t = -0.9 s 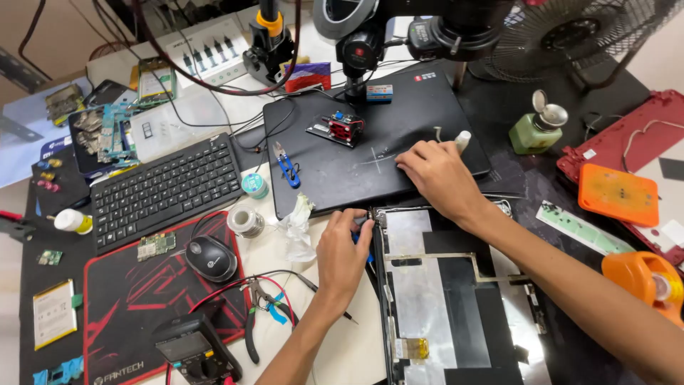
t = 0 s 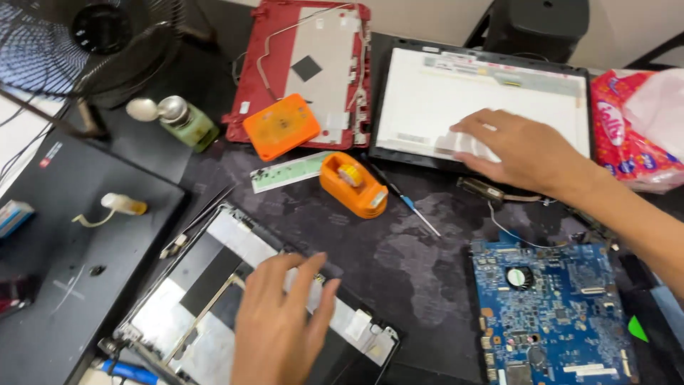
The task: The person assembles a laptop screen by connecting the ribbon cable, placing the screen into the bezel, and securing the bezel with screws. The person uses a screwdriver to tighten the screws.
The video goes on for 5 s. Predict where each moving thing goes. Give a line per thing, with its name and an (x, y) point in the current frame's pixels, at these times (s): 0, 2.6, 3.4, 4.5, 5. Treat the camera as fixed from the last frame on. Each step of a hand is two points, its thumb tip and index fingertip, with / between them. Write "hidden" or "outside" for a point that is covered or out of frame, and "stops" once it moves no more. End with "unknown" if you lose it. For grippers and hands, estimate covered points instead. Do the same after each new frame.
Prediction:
laptop LCD panel with white back: (483, 109) (239, 249) outside outside outside
display ribbon cable with yellow tape: (268, 375) (268, 375) (268, 375) (249, 378) outside
left hand: (327, 282)/(312, 255) (274, 347)/(289, 248) outside outside outside
right hand: (459, 153)/(456, 132) (323, 246)/(295, 225) (198, 348)/(181, 339) outside outside

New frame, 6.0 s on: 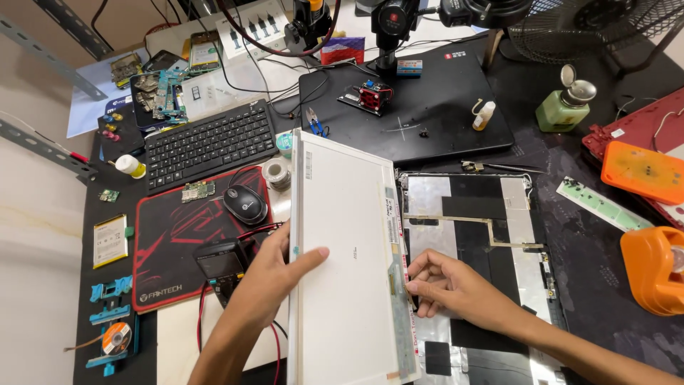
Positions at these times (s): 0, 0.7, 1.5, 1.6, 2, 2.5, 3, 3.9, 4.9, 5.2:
laptop LCD panel with white back: (351, 262) (350, 267) (351, 262) (353, 261) (353, 254) (369, 258) (372, 261) stops
display ribbon cable with yellow tape: (411, 291) (409, 292) (400, 297) (400, 299) (401, 304) (401, 300) (400, 304) stops
left hand: (326, 250)/(323, 219) (321, 255)/(319, 223) (328, 252)/(331, 218) (331, 254)/(333, 219) (332, 256)/(336, 218) (351, 251)/(355, 209) (354, 254)/(356, 211) (359, 256)/(358, 213) stops
right hand: (412, 286)/(407, 282) (410, 306)/(406, 291) (407, 296)/(402, 298) (407, 296)/(403, 298) (409, 301)/(404, 301) (409, 297)/(406, 300) (406, 299)/(407, 302) stops

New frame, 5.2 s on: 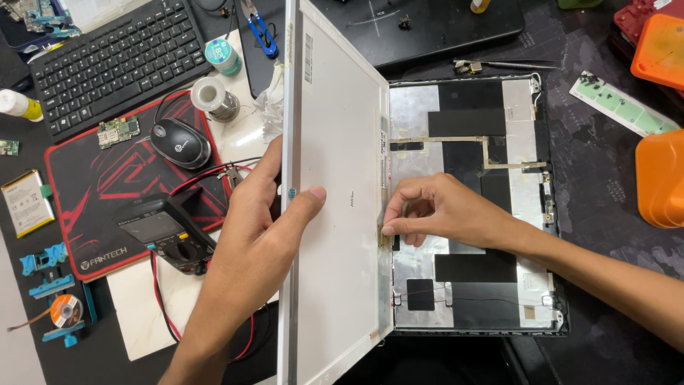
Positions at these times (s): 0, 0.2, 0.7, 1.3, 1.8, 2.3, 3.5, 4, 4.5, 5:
right hand: (389, 230)/(386, 230) (389, 232)/(390, 231) (387, 233)/(390, 233) (387, 236)/(390, 237) (389, 235)/(388, 234) (389, 232)/(389, 237) (393, 253)/(393, 235) (390, 255)/(389, 236) (391, 251)/(387, 245) (390, 253)/(389, 247)

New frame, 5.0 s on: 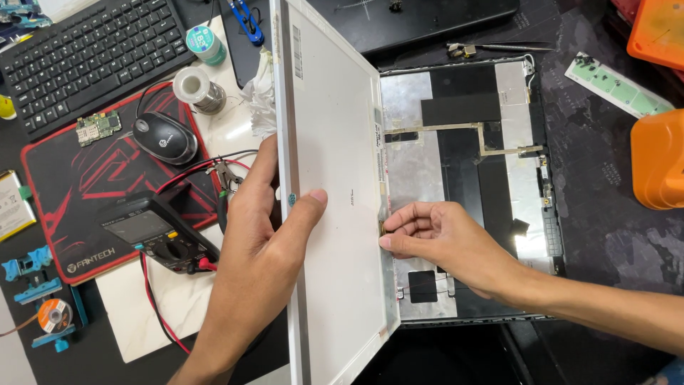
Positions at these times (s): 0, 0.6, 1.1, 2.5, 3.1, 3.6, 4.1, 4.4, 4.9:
laptop LCD panel with white back: (342, 198) (344, 198) (343, 198) (342, 203) (361, 198) (347, 199) (312, 202) (331, 202) (338, 200)
display ribbon cable with yellow tape: (384, 230) (385, 233) (382, 235) (384, 238) (384, 237) (386, 236) (386, 235) (383, 239) (373, 241)
left hand: (321, 194)/(313, 133) (323, 195)/(318, 137) (326, 197)/(317, 138) (322, 202)/(307, 140) (356, 249)/(325, 137) (323, 271)/(287, 138) (282, 300)/(231, 131) (302, 283)/(264, 135) (312, 281)/(275, 134)
right hand: (386, 244)/(384, 236) (390, 234)/(385, 235) (387, 237)/(383, 237) (390, 239)/(386, 238) (390, 238)/(385, 238) (389, 240)/(387, 240) (400, 235)/(396, 238) (389, 240)/(386, 240) (378, 242)/(376, 243)

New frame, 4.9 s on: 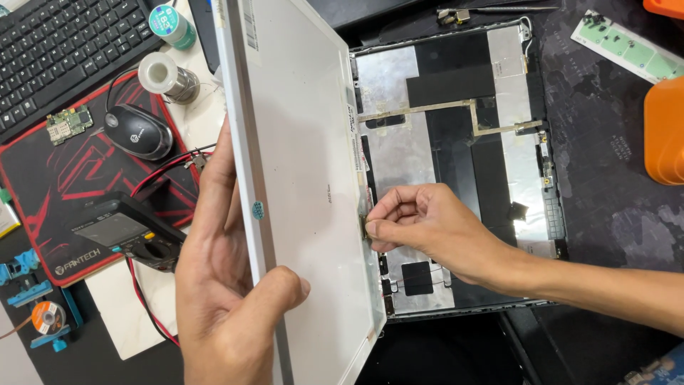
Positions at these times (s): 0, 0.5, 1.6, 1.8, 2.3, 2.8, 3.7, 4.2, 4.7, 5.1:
laptop LCD panel with white back: (312, 195) (317, 195) (316, 192) (315, 192) (317, 192) (320, 195) (468, 162) (456, 163) (452, 162) (436, 172)
left hand: (285, 287)/(235, 122) (294, 284)/(241, 121) (289, 285)/(235, 126) (291, 286)/(234, 129) (295, 286)/(238, 131) (302, 282)/(247, 129) (482, 205)/(468, 116) (375, 186)/(377, 146) (370, 183)/(369, 141) (351, 167)/(354, 127)
right hand: (370, 228)/(370, 228) (370, 226)/(369, 227) (371, 226)/(368, 227) (371, 224)/(368, 224) (372, 224)/(369, 223) (373, 224)/(370, 224) (579, 118)/(475, 148) (534, 160)/(524, 134) (527, 163)/(529, 129) (515, 171)/(523, 128)

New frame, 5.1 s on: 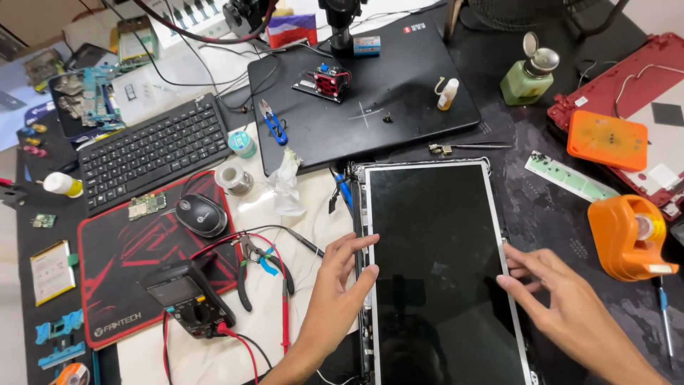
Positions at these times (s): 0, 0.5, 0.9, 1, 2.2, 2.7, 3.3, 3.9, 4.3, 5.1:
laptop LCD panel with white back: (440, 278) (442, 274) (446, 276) (446, 276) (442, 253) (439, 242) (456, 247) (455, 241) stops
black foil-lined laptop lid: (438, 278) (440, 277) (444, 280) (444, 280) (439, 257) (429, 245) (474, 243) (461, 238) (458, 236) (472, 234)
left hand: (375, 268)/(378, 237) (363, 266)/(370, 239) (362, 261)/(368, 233) (361, 260)/(367, 233) (416, 363)/(424, 331) (426, 366)/(435, 340) (357, 247)/(352, 219) (350, 245)/(338, 208) (351, 247)/(344, 205) (352, 244)/(345, 203)
right hand: (504, 283)/(505, 249) (519, 279)/(520, 250) (527, 265)/(521, 248) (529, 267)/(522, 252) (423, 195)/(413, 168) (430, 196)/(423, 173) (596, 248)/(580, 224) (576, 258)/(572, 231) (572, 253)/(574, 236) (582, 260)/(586, 242)

